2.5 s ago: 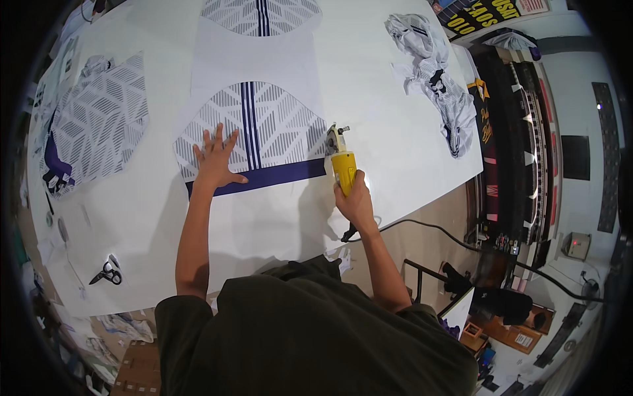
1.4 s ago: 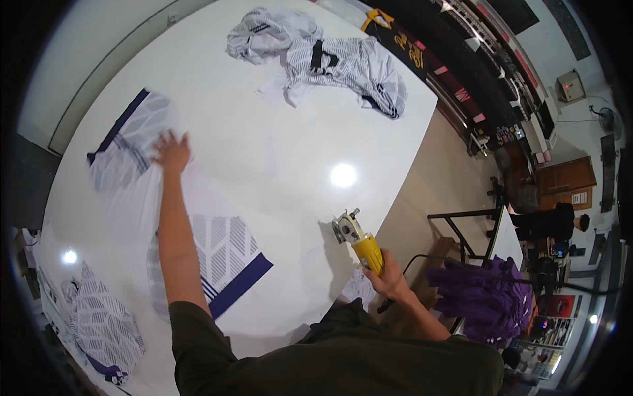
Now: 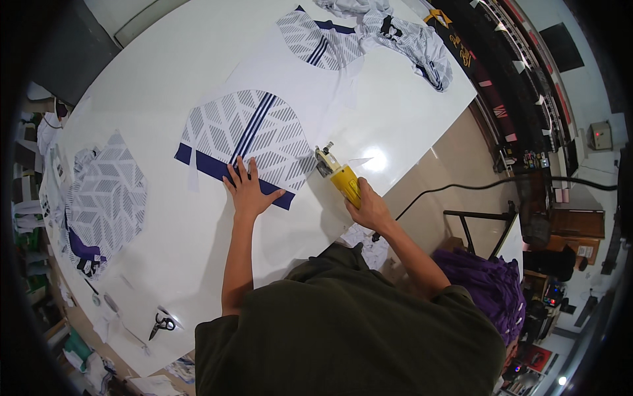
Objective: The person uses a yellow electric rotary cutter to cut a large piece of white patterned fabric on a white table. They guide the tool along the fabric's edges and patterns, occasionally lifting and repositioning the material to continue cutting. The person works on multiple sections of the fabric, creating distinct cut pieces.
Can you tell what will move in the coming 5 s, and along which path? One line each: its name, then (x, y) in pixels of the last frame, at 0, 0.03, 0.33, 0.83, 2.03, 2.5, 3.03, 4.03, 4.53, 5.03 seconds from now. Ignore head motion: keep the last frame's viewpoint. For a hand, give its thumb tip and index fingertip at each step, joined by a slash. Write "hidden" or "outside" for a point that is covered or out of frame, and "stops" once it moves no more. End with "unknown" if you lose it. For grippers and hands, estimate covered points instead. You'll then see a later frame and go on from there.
yellow electric rotary cutter: (343, 181) (343, 181) (339, 175) (327, 142) (296, 91) (280, 82) (258, 79) (220, 90) (208, 90) (305, 135)
patterned sleeve piece with navy cuff: (247, 144) (247, 144) (247, 144) (247, 144) (247, 144) (247, 144) (247, 144) (247, 144) (241, 173) (220, 223)
left hand: (284, 192)/(251, 158) (284, 192)/(251, 158) (286, 196)/(252, 162) (288, 193)/(254, 160) (287, 188)/(243, 172) stops
right hand: (350, 200)/(360, 184) (349, 199)/(360, 183) (342, 195)/(354, 179) (331, 162)/(343, 149) (312, 103)/(313, 88) (300, 90)/(294, 75) (279, 83)/(271, 71) (241, 89)/(229, 78) (225, 93)/(222, 78) (324, 145)/(316, 124)

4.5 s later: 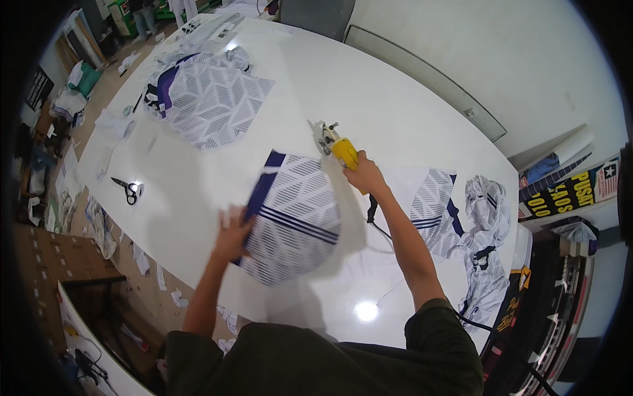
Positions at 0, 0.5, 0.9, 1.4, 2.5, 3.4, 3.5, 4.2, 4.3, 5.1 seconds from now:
yellow electric rotary cutter: (343, 152) (347, 259) (326, 268) (320, 255) (315, 211) (390, 316) (390, 320) (398, 294) (390, 288) (358, 279)
patterned sleeve piece with navy cuff: (289, 220) (239, 219) (211, 103) stops
patterned sleeve piece with navy cuff: (436, 213) (436, 213) (436, 213) (436, 213) (436, 213) (438, 220) (437, 218) (312, 185) (313, 187) (301, 192)
plain white fabric offcut: (391, 213) (391, 213) (391, 213) (391, 213) (391, 213) (382, 216) (386, 214) (339, 126) (340, 126) (326, 128)
left hand: (250, 255)/(252, 217) (241, 262)/(231, 215) (238, 270)/(232, 219) (239, 269)/(234, 219) (248, 272)/(238, 223) (371, 237)/(377, 206) (379, 240)/(385, 208) (314, 201)/(311, 167) (306, 214)/(300, 176) (287, 233)/(282, 191)
right hand: (347, 170)/(359, 158) (347, 279)/(361, 262) (324, 287)/(338, 274) (316, 273)/(334, 262) (306, 230)/(327, 224) (374, 320)/(382, 325) (376, 325)/(384, 330) (385, 305)/(396, 302) (379, 304)/(395, 298) (350, 295)/(368, 287)

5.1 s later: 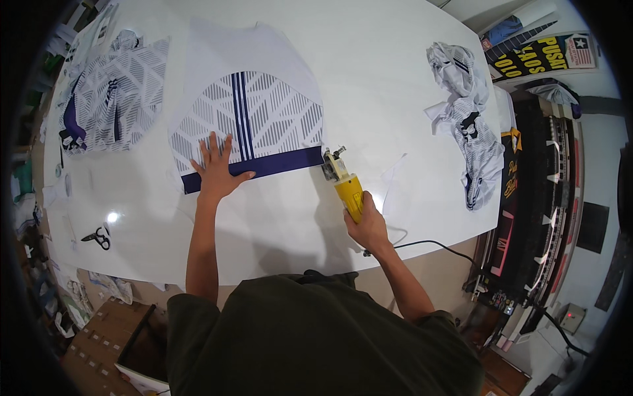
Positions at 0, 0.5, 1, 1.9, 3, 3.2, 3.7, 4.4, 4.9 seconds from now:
yellow electric rotary cutter: (348, 191) (344, 176) (344, 144) (390, 226) (313, 256) (314, 252) (328, 218) (351, 171) (354, 145)
patterned sleeve piece with navy cuff: (246, 129) (246, 129) (246, 129) (233, 140) (276, 144) stops
plain white fabric offcut: (247, 51) (247, 51) (247, 51) (264, 60) (367, 127) stops
left hand: (253, 178)/(228, 137) (254, 178)/(230, 138) (256, 178)/(232, 136) (314, 75)/(302, 58) (267, 218)/(264, 166) (268, 218)/(265, 166) unknown
right hand: (348, 213)/(363, 196) (342, 198)/(358, 185) (337, 165)/(355, 157) (382, 241)/(396, 234) (302, 272)/(320, 270) (302, 267)/(321, 265) (315, 233)/(334, 234) (344, 192)/(361, 186) (353, 166)/(367, 155)

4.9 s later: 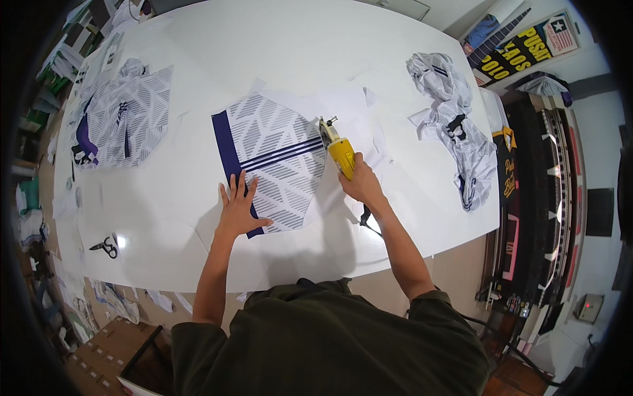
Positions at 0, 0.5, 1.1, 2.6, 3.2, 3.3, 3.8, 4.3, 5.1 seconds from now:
yellow electric rotary cutter: (341, 154) (340, 127) (324, 103) (269, 100) (258, 201) (248, 197) (233, 189) (212, 160) (204, 148)
patterned sleeve piece with navy cuff: (271, 160) (271, 160) (271, 160) (212, 175) (190, 178) stops
left hand: (270, 225)/(255, 180) (275, 221)/(251, 180) (276, 223)/(252, 180) (178, 207)/(162, 183) (218, 214)/(192, 187) stops
right hand: (342, 174)/(354, 163) (342, 153)/(350, 137) (335, 132)/(336, 115) (295, 122)/(304, 104) (290, 215)/(300, 199) (282, 209)/(294, 194) (272, 199)/(288, 187) (260, 171)/(276, 158) (250, 158)/(270, 146)

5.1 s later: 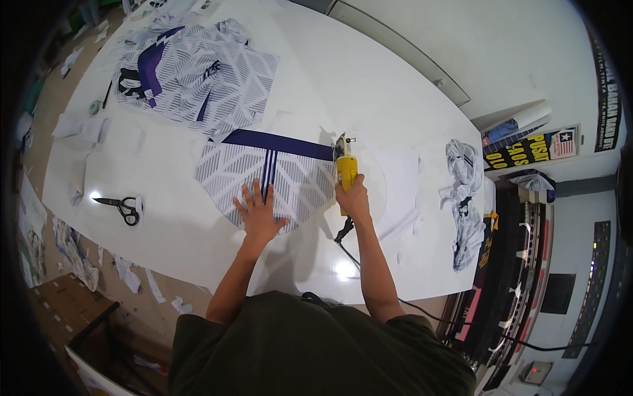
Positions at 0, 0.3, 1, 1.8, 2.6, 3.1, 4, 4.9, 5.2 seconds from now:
yellow electric rotary cutter: (346, 170) (353, 169) (398, 264) (408, 260) (427, 251) stops
patterned sleeve piece with navy cuff: (269, 176) (273, 179) (213, 66) stops
plain white fabric offcut: (401, 190) (401, 190) (387, 170) hidden hidden hidden hidden hidden hidden
large patterned jersey fabric with number 4: (467, 223) (467, 223) (467, 223) (474, 209) (367, 190) (545, 314) (472, 274) (455, 160) (437, 163)
left hand: (286, 223)/(268, 188) (276, 216)/(268, 196) (352, 158)/(341, 135) (427, 177)/(432, 171) (282, 223)/(279, 210) (440, 207)/(418, 181) (96, 52)/(104, 36) (245, 150)/(255, 142) (295, 210)/(289, 205)
right hand: (339, 185)/(356, 181) (347, 181)/(360, 181) (401, 269)/(399, 273) (415, 264)/(414, 266) (437, 254)/(431, 257) (387, 231)/(414, 217) (506, 200)/(503, 195) (491, 212)/(492, 207) (466, 207)/(468, 201)

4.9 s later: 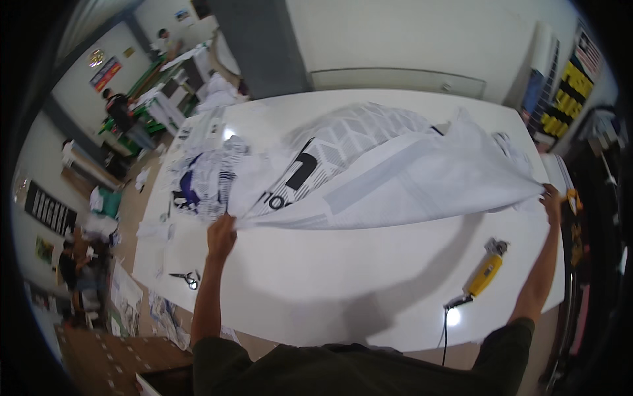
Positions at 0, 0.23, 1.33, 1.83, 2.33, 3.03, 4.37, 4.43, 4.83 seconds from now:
large patterned jersey fabric with number 4: (371, 173) (399, 181) (296, 199) (347, 170) (293, 106) (364, 176) (361, 205) (362, 206) (349, 210)
left hand: (229, 227)/(231, 222) (293, 264)/(289, 261) (192, 236)/(185, 228) (222, 126)/(219, 119) (110, 159)/(104, 152) (238, 259)/(237, 249) (291, 291)/(263, 268) (291, 293)/(263, 270) (271, 276)/(269, 268)
right hand: (543, 194)/(543, 186) (514, 204)/(513, 195) (492, 239)/(487, 227) (484, 108)/(484, 106) (588, 131)/(594, 119) (493, 229)/(491, 223) (432, 279)/(443, 263) (433, 280)/(444, 265) (489, 260)/(499, 269)

